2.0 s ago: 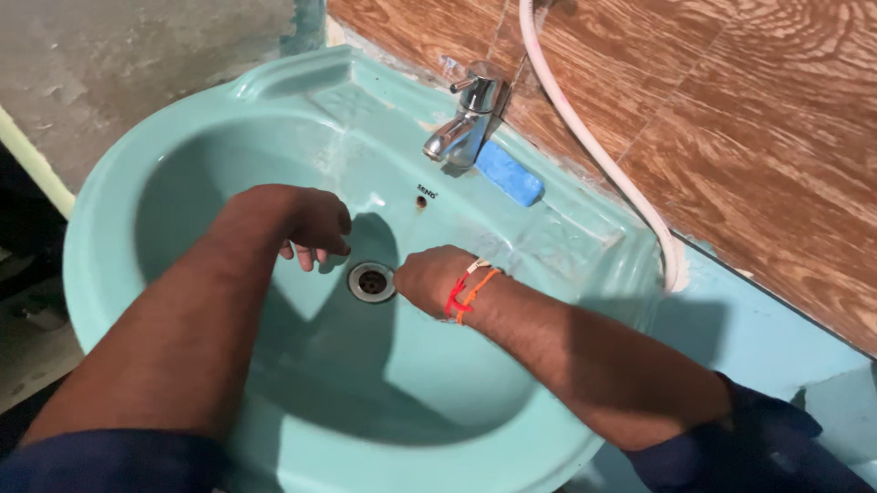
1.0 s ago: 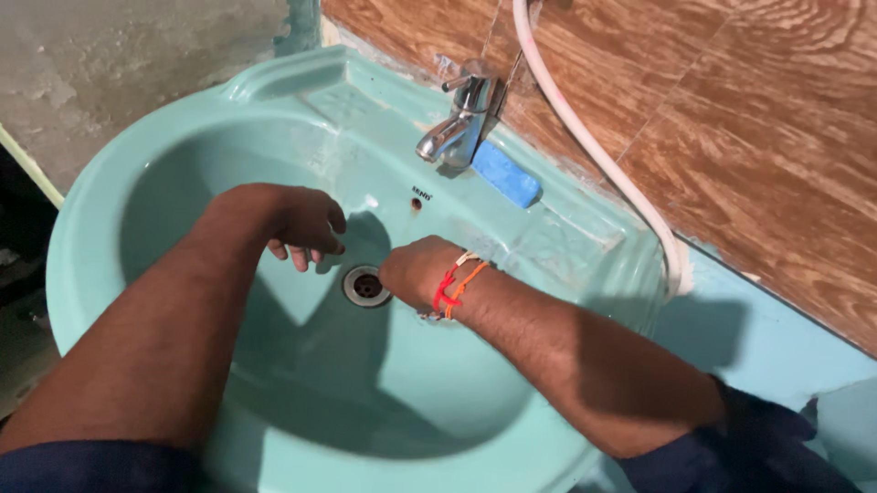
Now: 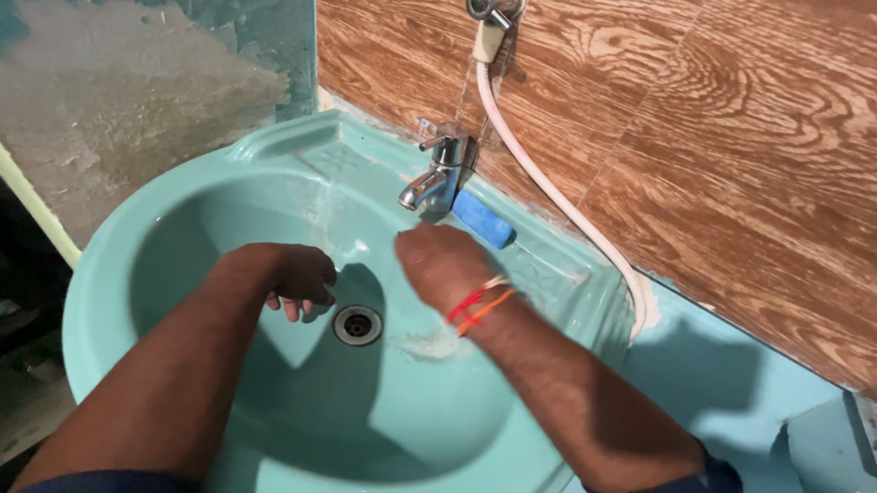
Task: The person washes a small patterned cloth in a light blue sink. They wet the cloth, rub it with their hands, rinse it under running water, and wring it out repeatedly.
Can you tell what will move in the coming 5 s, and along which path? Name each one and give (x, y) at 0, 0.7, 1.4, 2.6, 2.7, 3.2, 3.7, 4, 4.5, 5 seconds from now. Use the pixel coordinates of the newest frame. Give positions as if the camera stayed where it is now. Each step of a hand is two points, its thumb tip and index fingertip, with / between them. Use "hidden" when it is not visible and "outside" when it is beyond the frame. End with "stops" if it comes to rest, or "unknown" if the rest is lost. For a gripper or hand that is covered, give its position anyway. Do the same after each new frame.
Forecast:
small multicolored patterned cloth: hidden hidden (384, 305) (431, 244) (448, 204) (477, 288) (400, 242) (395, 237) (379, 216) (424, 247)
left hand: (325, 304)/(330, 283) (346, 344)/(357, 325) (361, 315)/(350, 314) (381, 260)/(396, 261) (351, 279)/(356, 283) (327, 289)/(334, 291) (330, 300)/(342, 291) (323, 305)/(338, 299) (323, 302)/(322, 310) (321, 312)/(317, 318)
right hand: (426, 263)/(423, 264) (374, 346)/(378, 336) (415, 302)/(415, 290) (426, 234)/(424, 202) (455, 213)/(449, 186) (511, 307)/(494, 294) (434, 273)/(398, 229) (431, 274)/(406, 226) (407, 256)/(393, 205) (450, 293)/(433, 242)

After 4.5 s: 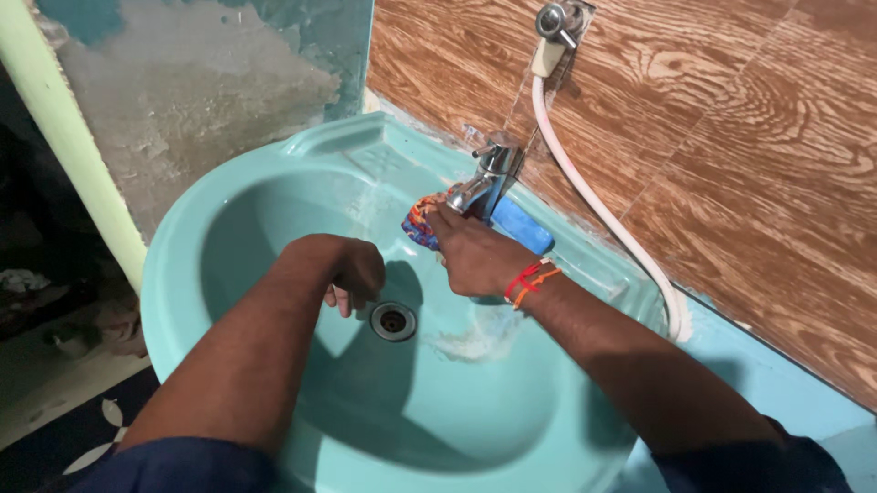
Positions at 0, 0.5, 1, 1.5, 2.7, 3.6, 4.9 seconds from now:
small multicolored patterned cloth: (425, 220) (467, 253) (513, 314) (474, 334) (444, 233) (517, 284) (560, 306)
left hand: (365, 300)/(361, 308) (363, 309)/(358, 315) (366, 311)/(358, 319) (368, 311)/(358, 321) (364, 313)/(367, 313) (367, 308)/(376, 306) (386, 375)/(388, 375)
right hand: (451, 261)/(437, 211) (491, 299)/(476, 249) (536, 305)/(525, 294) (527, 315)/(519, 313) (485, 263)/(451, 238) (529, 336)/(519, 287) (564, 335)/(562, 323)

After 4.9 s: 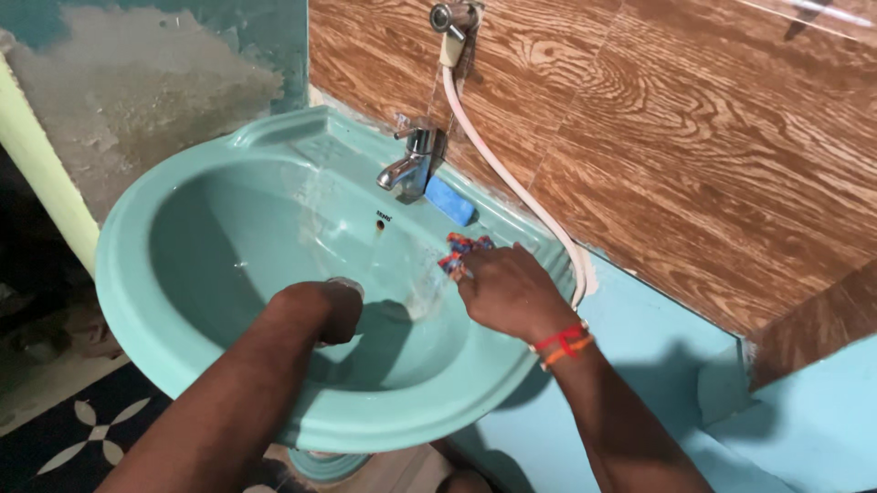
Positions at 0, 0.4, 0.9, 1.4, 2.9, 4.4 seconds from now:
small multicolored patterned cloth: (462, 255) (458, 252) (400, 257) (399, 311) (324, 278) (336, 231)
chrome faucet lever handle: (419, 137) (419, 137) (419, 137) hidden (407, 134) (394, 139)
left hand: (325, 330)/(328, 332) (325, 336)/(331, 333) (317, 336)/(323, 327) (311, 338)/(318, 323) (344, 275)/(335, 276) (292, 248)/(291, 268)
right hand: (463, 276)/(467, 270) (462, 283)/(464, 271) (412, 290)/(398, 261) (428, 328)/(425, 333) (382, 153)/(392, 148) (326, 245)/(331, 242)

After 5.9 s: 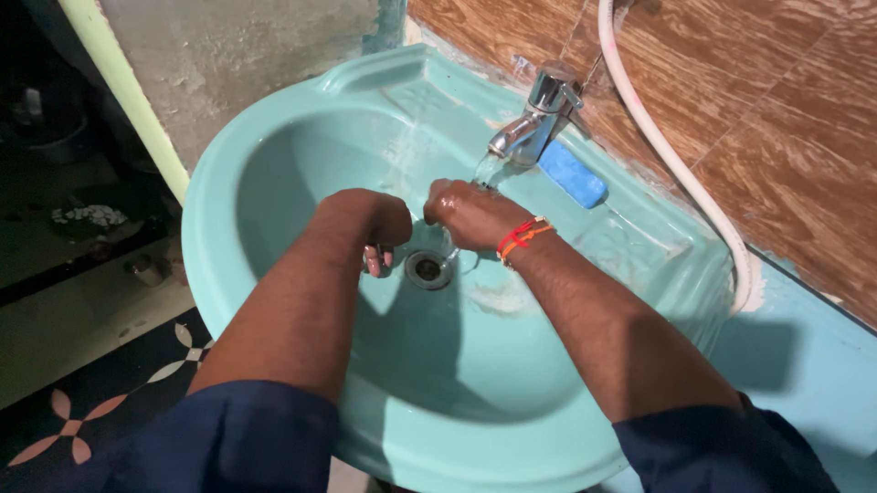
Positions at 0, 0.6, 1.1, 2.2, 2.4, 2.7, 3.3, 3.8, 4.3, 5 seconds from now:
left hand: (382, 241)/(385, 264) (382, 244)/(385, 266) (388, 248)/(387, 268) (452, 235)/(444, 227) (458, 228)/(457, 235) (459, 224)/(458, 229) (455, 224)/(458, 231) (446, 252)/(448, 243) (461, 209)/(455, 228) (449, 225)/(445, 217)
right hand: (450, 220)/(431, 220) (430, 200)/(437, 199) (443, 211)/(432, 208) (484, 183)/(474, 187) (540, 84)/(538, 91) (547, 74)/(564, 106) (536, 75)/(536, 107) (528, 117)/(516, 130) (436, 246)/(464, 242) (463, 248)/(469, 222)

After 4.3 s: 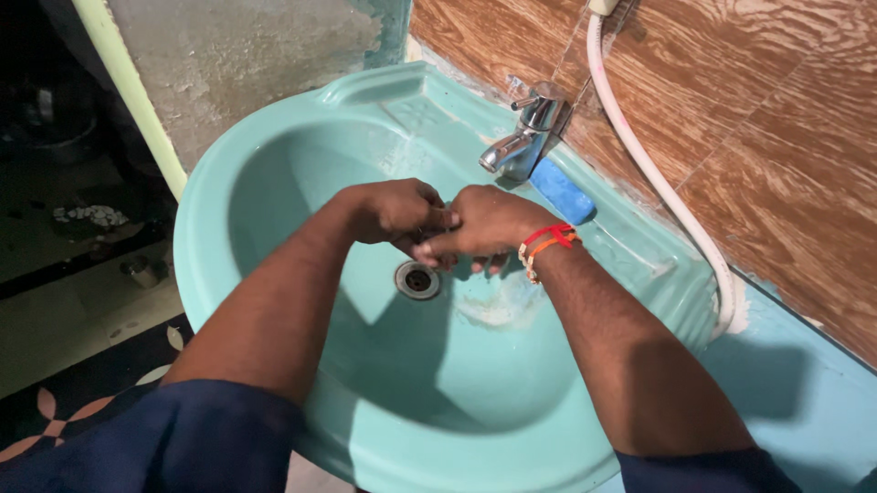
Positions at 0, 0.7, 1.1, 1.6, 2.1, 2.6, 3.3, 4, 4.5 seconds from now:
small multicolored patterned cloth: hidden (458, 253) (429, 245) (430, 197) (444, 229) (414, 203) (425, 213) (430, 219) (414, 222)
left hand: (456, 222)/(450, 240) (443, 237)/(440, 229) (425, 250)/(437, 241) (418, 195)/(418, 192) (409, 186)/(418, 181) (357, 117)/(365, 119) (425, 151)/(424, 159) (414, 196)/(429, 174) (407, 196)/(429, 173)
right hand: (428, 256)/(457, 254) (456, 260)/(463, 235) (439, 250)/(449, 232) (434, 211)/(428, 174) (472, 248)/(469, 246) (501, 284)/(502, 282) (454, 232)/(467, 234) (459, 241)/(467, 226) (449, 246)/(441, 203)

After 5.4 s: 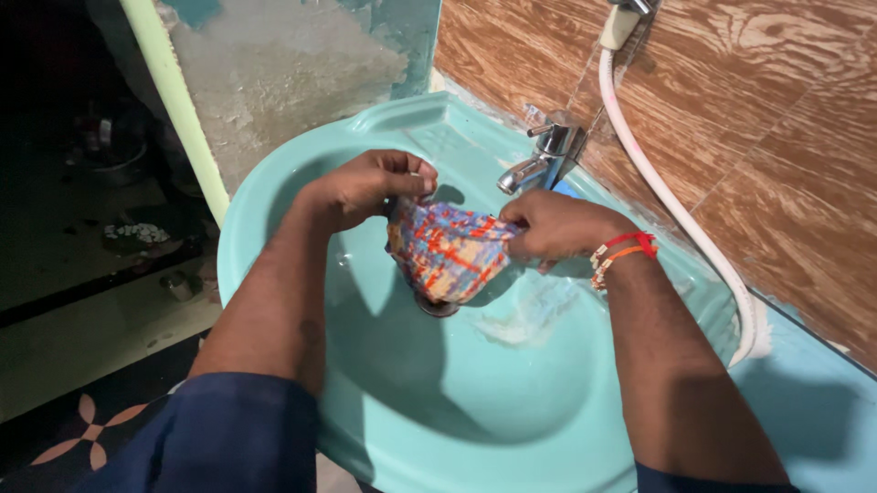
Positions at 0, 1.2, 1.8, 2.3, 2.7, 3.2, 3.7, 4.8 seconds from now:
small multicolored patterned cloth: (448, 251) (465, 250) (467, 220) (468, 215) (472, 209) (468, 222) (481, 241) (487, 232)
left hand: (424, 188)/(428, 183) (431, 196)/(436, 186) (440, 145)/(448, 157) (446, 141)/(455, 157) (473, 179)/(471, 189) (468, 162)/(469, 174) (448, 151)/(470, 137) (469, 265)/(439, 269)
right hand: (510, 250)/(505, 246) (536, 221)/(530, 210) (513, 156)/(507, 153) (488, 175)/(490, 178) (493, 160)/(487, 179) (480, 187)/(468, 186) (474, 200)/(486, 204) (508, 209)/(495, 199)

